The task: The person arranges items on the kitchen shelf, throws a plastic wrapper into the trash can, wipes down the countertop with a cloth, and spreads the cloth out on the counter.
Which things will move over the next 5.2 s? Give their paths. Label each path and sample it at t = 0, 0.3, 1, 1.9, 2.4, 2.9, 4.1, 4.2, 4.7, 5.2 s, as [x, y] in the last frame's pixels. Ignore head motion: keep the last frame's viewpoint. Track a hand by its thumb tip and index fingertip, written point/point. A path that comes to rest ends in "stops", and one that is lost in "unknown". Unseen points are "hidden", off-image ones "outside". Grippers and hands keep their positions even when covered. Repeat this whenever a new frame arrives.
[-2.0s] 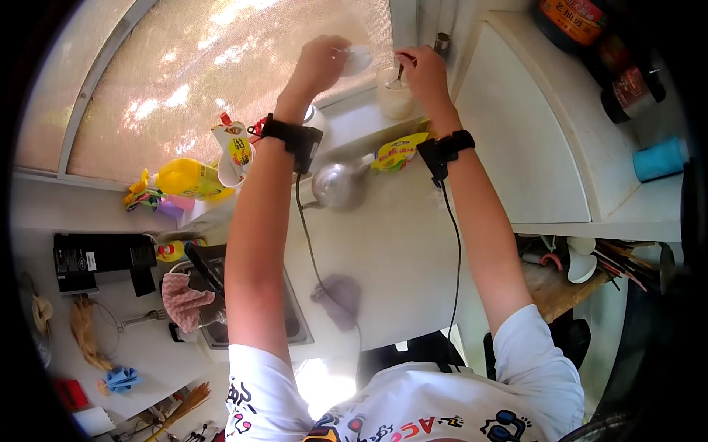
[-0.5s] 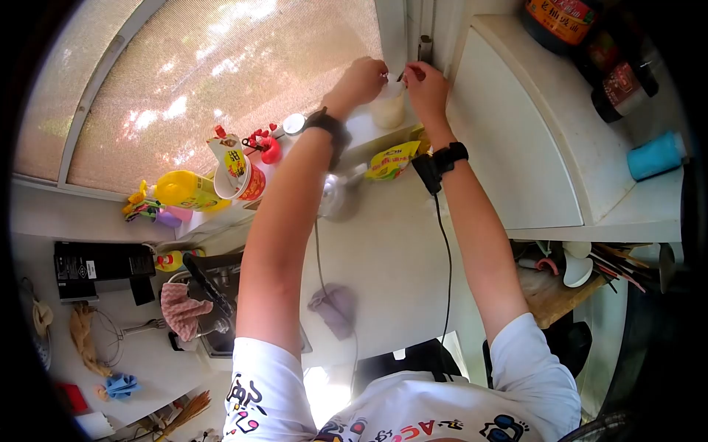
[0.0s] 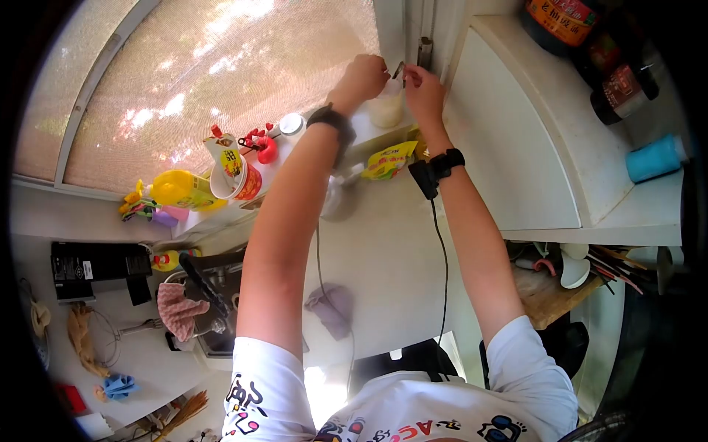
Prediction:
purple cloth: [331, 309] [331, 309] [331, 309] [329, 319] [348, 335] [326, 317] [291, 257] [299, 272] [323, 349] [361, 353]
left hand: [388, 74]/[382, 73] [385, 77]/[380, 71] [345, 131]/[343, 117] [322, 361]/[318, 350] [358, 343]/[350, 327] [333, 322]/[322, 307] [296, 256]/[285, 242] [304, 268]/[292, 254] [328, 352]/[317, 338] [370, 360]/[362, 343]
right hand: [407, 74]/[405, 66] [409, 77]/[405, 68] [430, 138]/[426, 128] [341, 329]/[330, 312] [361, 349]/[358, 333] [338, 323]/[333, 309] [296, 260]/[290, 246] [303, 274]/[297, 260] [330, 355]/[324, 341] [369, 361]/[365, 347]

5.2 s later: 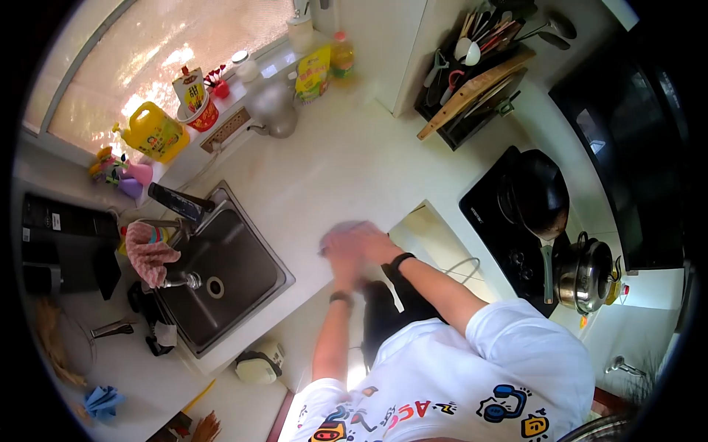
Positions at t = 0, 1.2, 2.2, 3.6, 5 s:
purple cloth: [346, 238] [321, 253] [310, 224] [310, 228] [295, 355]
clear plastic wrapper: hidden hidden [364, 94] [361, 100] [261, 261]
left hand: [359, 251]/[344, 236] [337, 258]/[317, 251] [317, 237]/[297, 227] [319, 241]/[298, 229] [303, 368]/[294, 362]
right hand: [358, 248]/[348, 234] [330, 255]/[314, 247] [362, 96]/[374, 97] [372, 105]/[369, 105] [292, 263]/[282, 250]

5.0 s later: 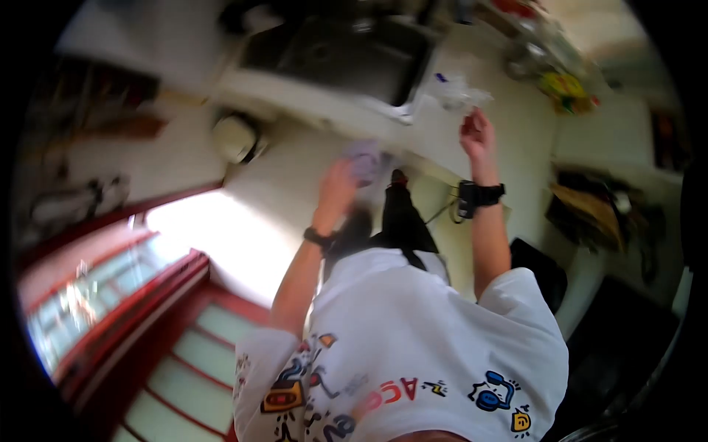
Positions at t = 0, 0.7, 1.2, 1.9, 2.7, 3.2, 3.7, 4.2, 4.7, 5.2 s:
purple cloth: [364, 161] [223, 236] [213, 273] [199, 272] [212, 284] [228, 286] [229, 290] [195, 264] [195, 172] [326, 122]
clear plastic wrapper: [457, 92] [227, 108] [208, 105] [201, 114] [214, 131] [234, 150] [234, 148] hidden hidden hidden
left hand: [352, 177]/[351, 164] [223, 249]/[220, 246] [209, 286]/[212, 287] [197, 281]/[199, 281] [207, 290]/[214, 295] [225, 299]/[227, 299] [226, 302]/[227, 302] [193, 280]/[194, 278] [185, 176]/[186, 164] [306, 119]/[324, 106]
right hand: [479, 123]/[479, 110] [240, 98]/[242, 99] [218, 95]/[220, 95] [211, 103]/[213, 103] [227, 130]/[228, 128] [241, 152]/[245, 153] [237, 147]/[248, 141] [232, 143]/[235, 141] [175, 149]/[179, 139] [331, 120]/[327, 111]

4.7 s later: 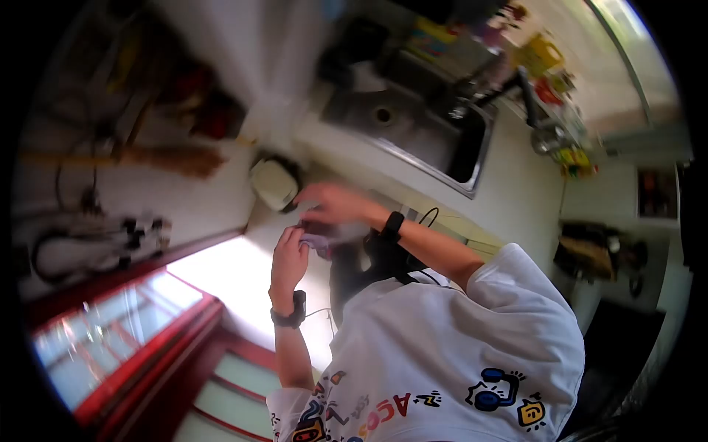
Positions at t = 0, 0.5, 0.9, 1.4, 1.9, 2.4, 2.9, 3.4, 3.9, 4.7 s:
purple cloth: [317, 240] [456, 208] [511, 198] [499, 190] [500, 187] [500, 186] [500, 187] [483, 193] [419, 159] [479, 196]
left hand: [304, 243]/[303, 230] [447, 206]/[461, 196] [551, 224]/[569, 216] [603, 294]/[616, 293] [627, 289]/[636, 287] [642, 263]/[653, 253] [626, 252]/[639, 239] [506, 202]/[528, 184] [427, 196]/[429, 188] [356, 64]/[345, 65]
right hand: [305, 214]/[301, 201] [456, 205]/[449, 196] [522, 204]/[523, 195] [490, 196]/[498, 187] [489, 195]/[499, 185] [488, 194]/[499, 183] [489, 194]/[499, 183] [474, 202]/[479, 192] [416, 174]/[410, 162] [470, 209]/[471, 198]

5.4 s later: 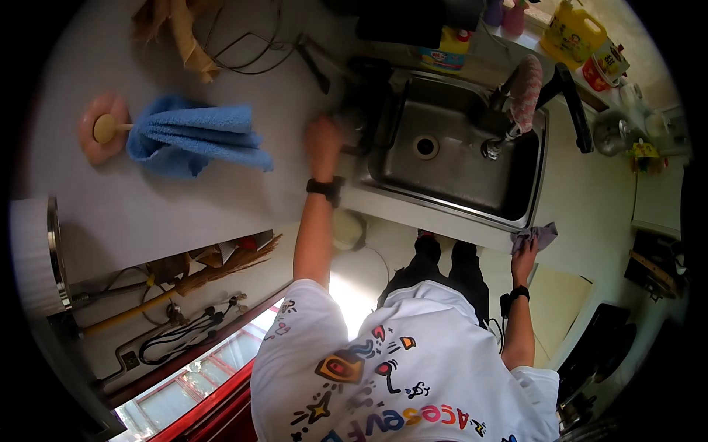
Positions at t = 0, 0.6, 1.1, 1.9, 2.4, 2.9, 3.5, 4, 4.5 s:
purple cloth: [534, 236] [535, 237] [536, 236] [535, 237] [535, 238] [536, 239] [544, 243] [587, 241] [602, 211]
white scouring pad: [350, 124] hidden hidden [415, 63] [365, 109] [353, 120] stops
left hand: [330, 120]/[327, 126] [376, 118]/[371, 122] [416, 81]/[410, 81] [417, 76]/[407, 76] [351, 112]/[345, 112] [425, 159]/[421, 158] [521, 272]/[537, 260] [571, 269]/[579, 254] [615, 126]/[623, 108]
right hand: [522, 252]/[527, 238] [522, 251]/[527, 238] [522, 252]/[526, 239] [521, 252]/[527, 238] [521, 250]/[527, 238] [517, 250]/[525, 239] [540, 249]/[550, 237] [582, 248]/[597, 241] [597, 215]/[610, 210]

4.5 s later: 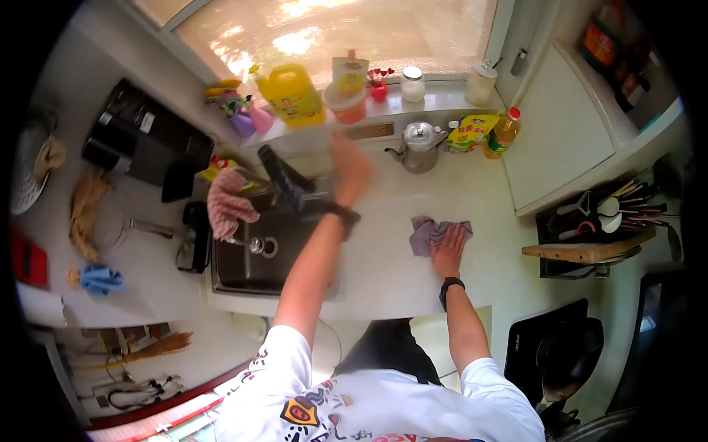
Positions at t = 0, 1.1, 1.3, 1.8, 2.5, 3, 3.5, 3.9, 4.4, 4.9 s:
purple cloth: [438, 234] [442, 213] [443, 212] [447, 211] [386, 278] [423, 270] [453, 265] [436, 233] stops
cooking oil bottle with red cap: [501, 134] [501, 134] [501, 134] [501, 134] [501, 134] [501, 134] [501, 134] [500, 134] [498, 137] [481, 148]
large yellow detergent jug with pump: [292, 96] [286, 92] [287, 90] [320, 100] stops
left hand: [360, 149]/[343, 128] [332, 116]/[308, 114] [332, 115]/[310, 111] [429, 234]/[434, 215] [389, 305]/[379, 288] [424, 292]/[419, 275] [462, 275]/[448, 257] [445, 243]/[430, 221] stops
right hand: [432, 243]/[453, 226] [439, 222]/[457, 206] unknown

